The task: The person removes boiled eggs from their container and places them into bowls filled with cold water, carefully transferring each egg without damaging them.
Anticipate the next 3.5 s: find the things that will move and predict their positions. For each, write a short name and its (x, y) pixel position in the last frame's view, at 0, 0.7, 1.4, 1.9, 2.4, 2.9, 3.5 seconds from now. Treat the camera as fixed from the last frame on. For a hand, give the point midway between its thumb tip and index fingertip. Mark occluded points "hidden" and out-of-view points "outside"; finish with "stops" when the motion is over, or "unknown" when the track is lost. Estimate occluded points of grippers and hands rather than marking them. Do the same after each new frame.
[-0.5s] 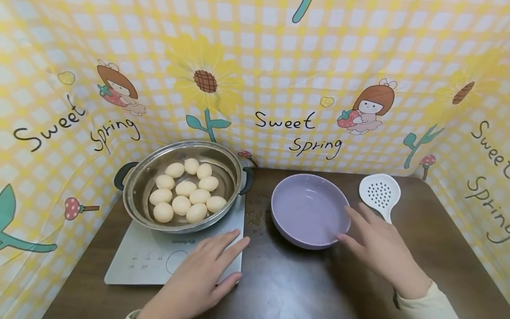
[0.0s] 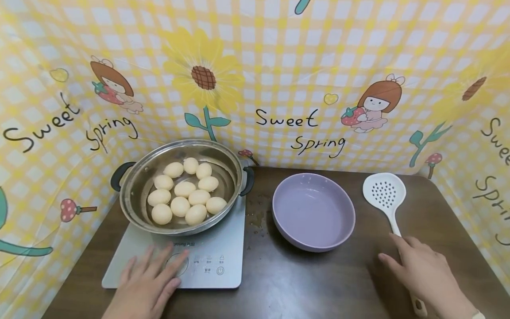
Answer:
white slotted spoon with wooden handle: (393, 221) (393, 222) (393, 221) (394, 220) (392, 216) (387, 206) (368, 199)
left hand: (179, 261) (137, 266) (132, 266) stops
right hand: (372, 243) (393, 270) unknown

